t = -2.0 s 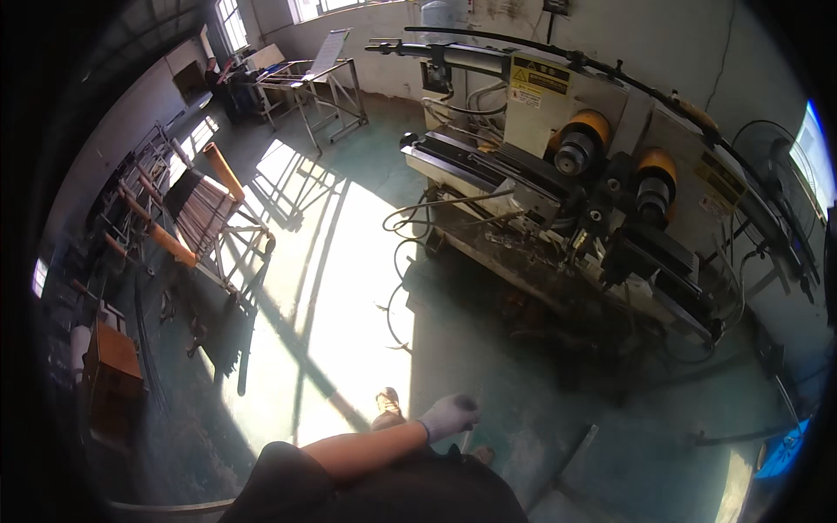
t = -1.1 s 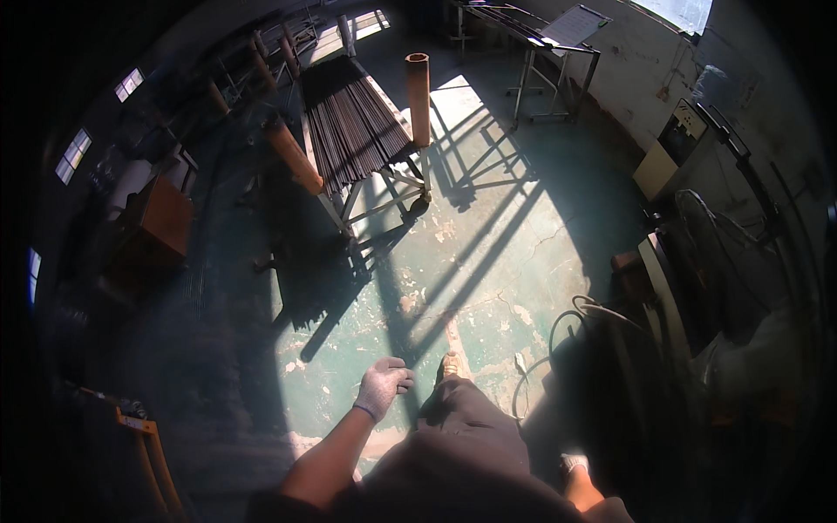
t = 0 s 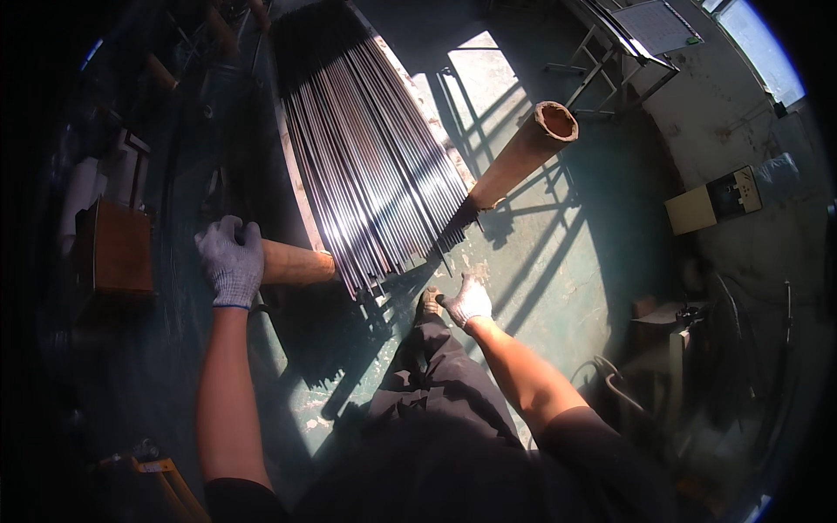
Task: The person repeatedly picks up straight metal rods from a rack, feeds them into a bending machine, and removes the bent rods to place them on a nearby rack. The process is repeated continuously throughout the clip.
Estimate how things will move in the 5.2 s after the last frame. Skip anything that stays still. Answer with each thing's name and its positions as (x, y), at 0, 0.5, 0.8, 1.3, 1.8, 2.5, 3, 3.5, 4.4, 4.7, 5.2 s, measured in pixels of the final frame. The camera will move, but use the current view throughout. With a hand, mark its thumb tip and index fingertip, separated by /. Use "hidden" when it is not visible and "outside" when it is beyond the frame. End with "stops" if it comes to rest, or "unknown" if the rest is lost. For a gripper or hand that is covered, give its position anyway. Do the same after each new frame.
bundle of dark metal rods: hidden hidden (369, 158) (376, 149) (378, 133) (446, 300) (549, 448) (646, 519) outside stops
left hand: (251, 229)/(240, 228) (258, 213)/(250, 219) (253, 212)/(246, 222) (245, 218)/(242, 223) (248, 216)/(246, 218) (434, 278)/(438, 286) (552, 359)/(558, 354) (678, 494)/(678, 492) (710, 458)/(715, 453) (710, 458)/(709, 457) (709, 460)/(705, 460)
right hand: (440, 297)/(467, 275) (385, 237)/(428, 209) (379, 248)/(405, 236) (401, 237)/(421, 239) (417, 223)/(434, 229) (529, 514)/(541, 517) (566, 522)/outside outside outside outside outside

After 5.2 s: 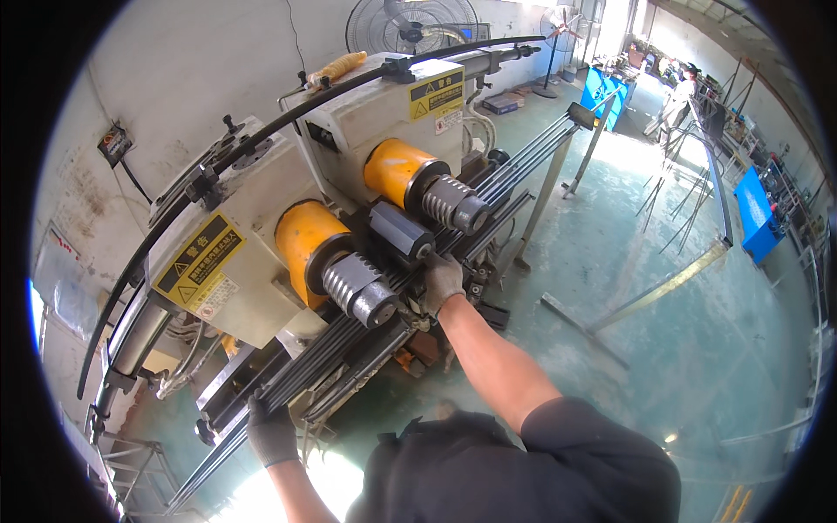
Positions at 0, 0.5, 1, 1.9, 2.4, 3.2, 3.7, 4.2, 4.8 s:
bundle of dark metal rods: (408, 277) (408, 278) (422, 266) (307, 344) (195, 434) (207, 428) (266, 351) (408, 264) (408, 264)
left hand: (252, 399)/(263, 390) (236, 432)/(227, 418) (239, 421)/(233, 408) (207, 468)/(208, 456) (176, 502)/(177, 496) (188, 497)/(182, 489) (181, 508)/(181, 495) (323, 442)/(327, 440) (350, 445)/(354, 446)
right hand: (426, 248)/(422, 245) (427, 250)/(421, 252) (440, 260)/(433, 262) (473, 351)/(471, 344) (463, 396)/(460, 388) (463, 393)/(459, 383) (452, 401)/(451, 393) (467, 357)/(470, 354) (510, 400)/(518, 399)

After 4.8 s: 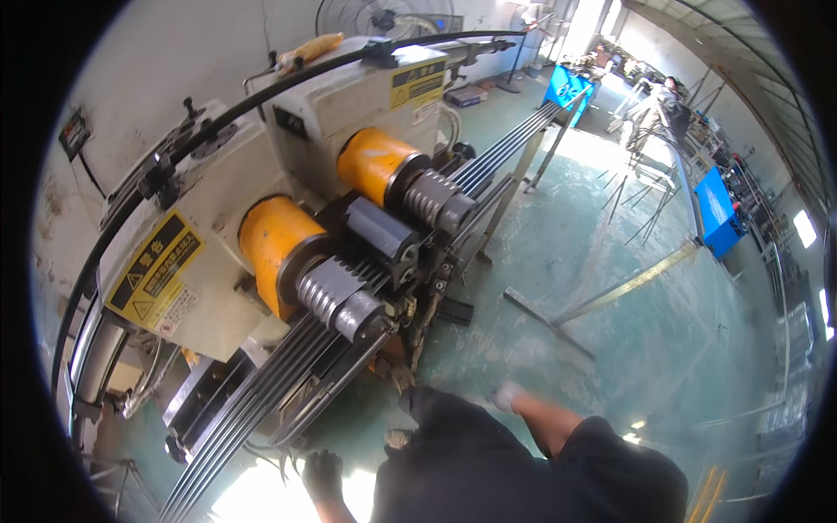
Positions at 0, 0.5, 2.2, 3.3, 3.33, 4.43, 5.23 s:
bundle of dark metal rods: (386, 272) (386, 272) (428, 286) (438, 286) (438, 286) (483, 248) (439, 257)
left hand: (328, 457)/(333, 458) (275, 463)/(273, 459) (214, 117)/(199, 100) (215, 40)/(181, 42) (214, 38)/(180, 39) (142, 83)/(133, 79) (121, 87)/(95, 116)
right hand: (485, 399)/(492, 396) (478, 370)/(481, 369) outside outside outside (462, 258)/(458, 253) (391, 249)/(382, 246)

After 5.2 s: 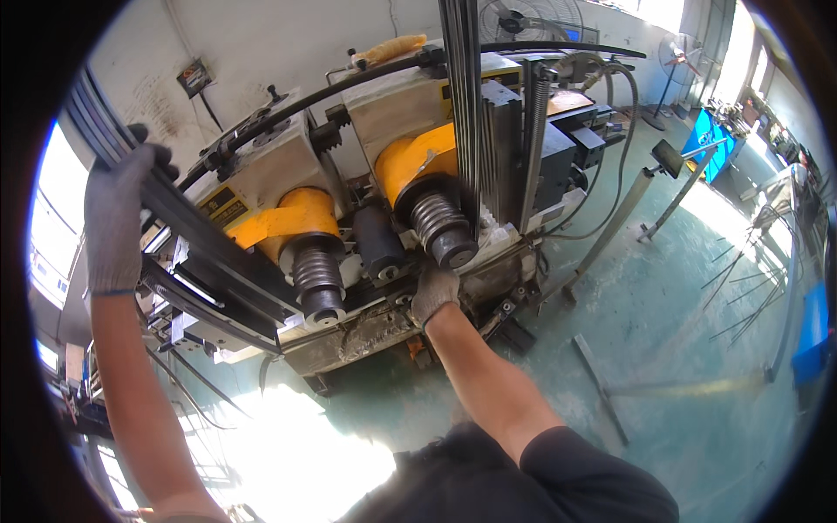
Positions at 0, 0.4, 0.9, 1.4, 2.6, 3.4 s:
bundle of dark metal rods: (392, 288) (573, 437) (730, 432) (785, 339) hidden hidden
single U-shaped metal rod: hidden hidden hidden (779, 370) outside outside
left hand: (142, 146)/(144, 142) (203, 407)/(200, 379) (505, 458)/(516, 447) (582, 446)/(581, 436) outside outside
right hand: (421, 259)/(419, 253) (595, 381)/(579, 385) (760, 402)/(755, 405) (785, 324)/(790, 316) outside/(574, 519) outside

